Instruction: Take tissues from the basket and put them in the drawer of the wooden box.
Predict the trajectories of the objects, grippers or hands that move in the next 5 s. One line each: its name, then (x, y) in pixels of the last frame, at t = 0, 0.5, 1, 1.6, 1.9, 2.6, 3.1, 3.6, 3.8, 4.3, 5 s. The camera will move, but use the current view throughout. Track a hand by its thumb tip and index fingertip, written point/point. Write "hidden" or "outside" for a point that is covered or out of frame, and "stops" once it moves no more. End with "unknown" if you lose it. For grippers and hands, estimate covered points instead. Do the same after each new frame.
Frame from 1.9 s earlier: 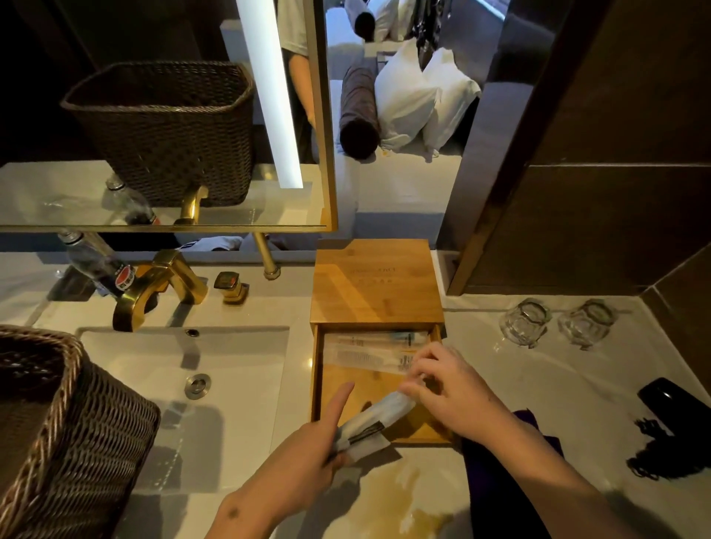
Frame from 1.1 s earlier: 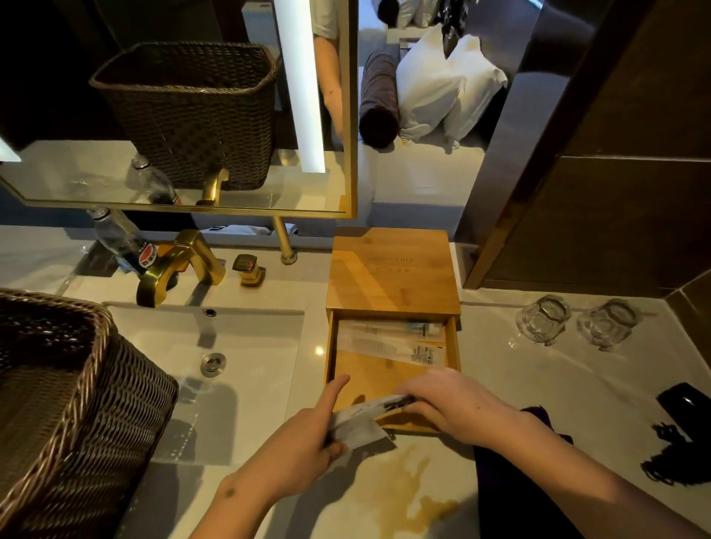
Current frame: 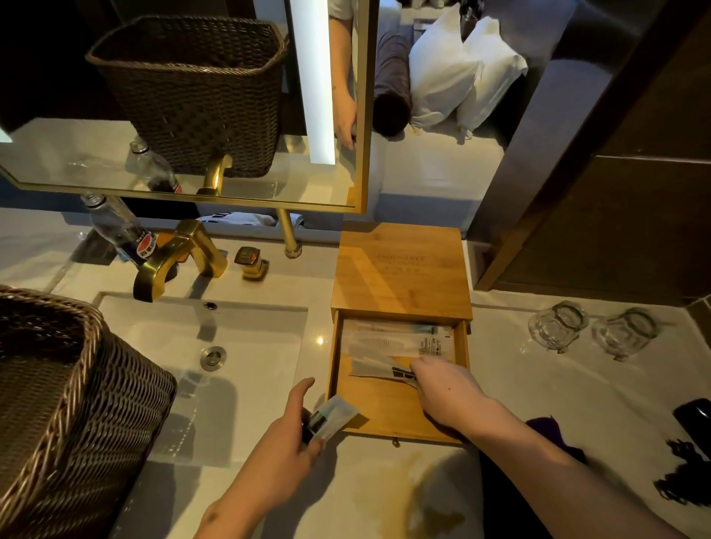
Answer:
translucent tissue packet with black label: (398, 371) (391, 349) (390, 352) (385, 372) (389, 369) (393, 372) stops
translucent tissue packet with black label and teal stripe: (324, 421) (318, 426) (315, 429) (323, 430) (324, 433) (334, 432) (349, 422) (373, 412) (379, 414) (391, 417) (386, 399)
left hand: (328, 435)/(314, 372) (320, 441)/(308, 378) (319, 440)/(304, 378) (323, 445)/(319, 387) (327, 447)/(323, 390) (336, 448)/(338, 392) (349, 436)/(350, 381) (375, 434)/(391, 378) (390, 434)/(389, 378) (362, 408)/(361, 383) (347, 397)/(343, 355)
right hand: (422, 378)/(409, 369) (408, 354)/(397, 348) (410, 355)/(397, 352) (396, 380)/(393, 377) (401, 367)/(401, 354) (379, 404)/(388, 370) (381, 407)/(391, 371) (389, 407)/(386, 405) (403, 412)/(397, 405) (421, 418)/(414, 410) (413, 390)/(406, 383)

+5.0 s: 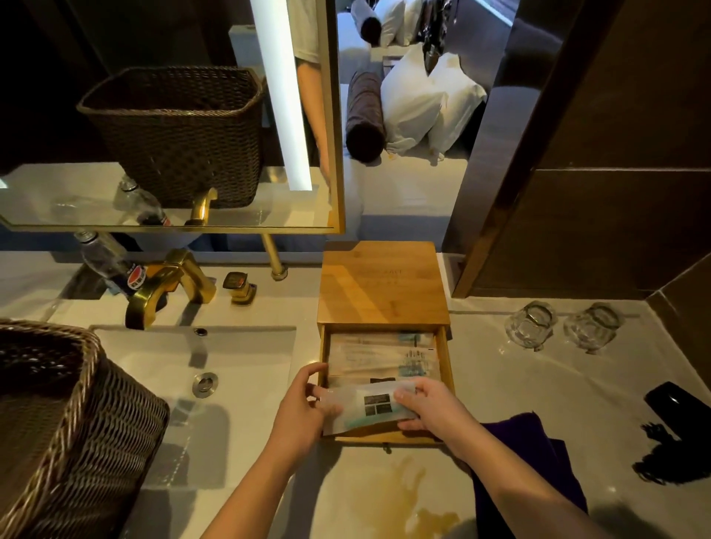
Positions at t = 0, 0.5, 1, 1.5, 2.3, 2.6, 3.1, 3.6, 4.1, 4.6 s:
wooden box drawer: (384, 387) (384, 387) (384, 387) (384, 387) (387, 387) (388, 388) (386, 388) (386, 366) (387, 349) (390, 340)
left hand: (336, 405)/(329, 366) (355, 421)/(341, 371) (355, 430)/(328, 375) (348, 396)/(337, 356) (352, 330)/(340, 291) (352, 330)/(340, 293) (354, 332)/(342, 291) (349, 324)/(340, 291) (361, 342)/(341, 290) (358, 344)/(341, 291)
right hand: (398, 394)/(391, 388) (403, 395)/(399, 401) (397, 398)/(392, 402) (404, 409)/(406, 405) (379, 454)/(376, 452) (382, 461)/(382, 451) (375, 456)/(373, 450) (376, 425)/(377, 417) (384, 383)/(377, 373) (384, 363)/(377, 353)

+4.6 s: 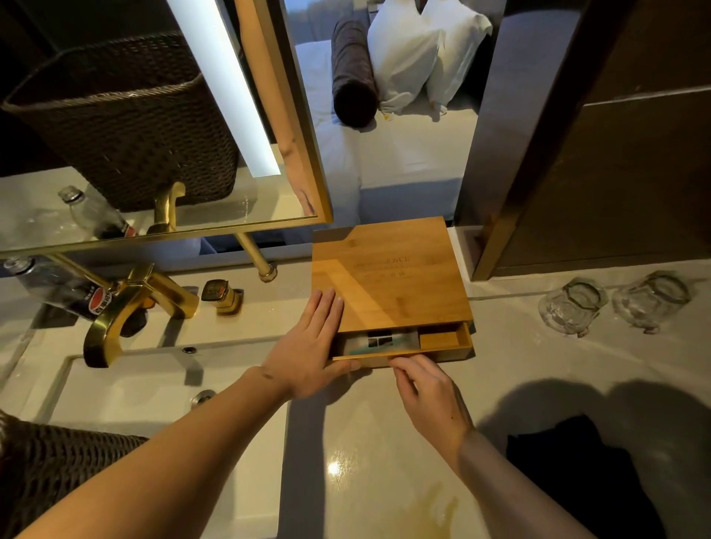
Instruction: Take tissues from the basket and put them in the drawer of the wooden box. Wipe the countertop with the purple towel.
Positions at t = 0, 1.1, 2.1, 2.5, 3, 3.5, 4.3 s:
purple towel: (578, 480) (578, 480) (578, 480) (590, 521) (599, 522) outside (330, 528)
left hand: (362, 357)/(336, 293) (347, 352)/(333, 293) (310, 502)/(293, 454) outside/(287, 502) outside/(289, 502) outside/(290, 504) outside/(237, 525)
right hand: (396, 374)/(387, 363) (397, 363)/(388, 333) (528, 506)/(532, 469) (513, 524)/(550, 470) (559, 515)/(563, 478) outside/(469, 502) outside

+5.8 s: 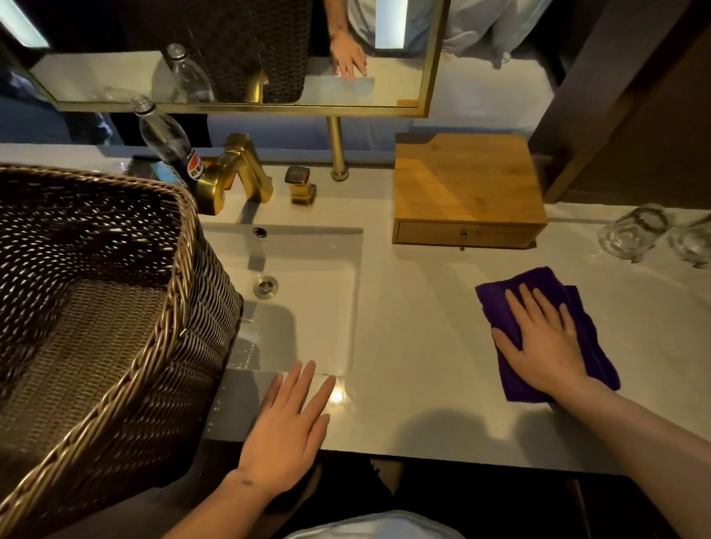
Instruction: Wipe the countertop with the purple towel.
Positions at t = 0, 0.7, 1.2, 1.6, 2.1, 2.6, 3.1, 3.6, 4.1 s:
purple towel: (544, 335) (401, 359) (435, 385) (432, 304) (418, 329) (489, 378) (499, 365) (425, 383) (532, 410)
left hand: (325, 413)/(329, 375) (307, 424)/(294, 387) (346, 425)/(342, 384) (351, 411)/(332, 371) (342, 404)/(327, 371) (344, 425)/(333, 385) (347, 425)/(332, 389) (350, 423)/(333, 385) (349, 423)/(333, 395)
right hand: (497, 326)/(512, 291) (356, 380)/(349, 338) (400, 433)/(382, 389) (393, 314)/(390, 281) (373, 331)/(382, 298) (459, 406)/(428, 367) (454, 345)/(474, 316) (369, 381)/(381, 337) (481, 406)/(488, 369)

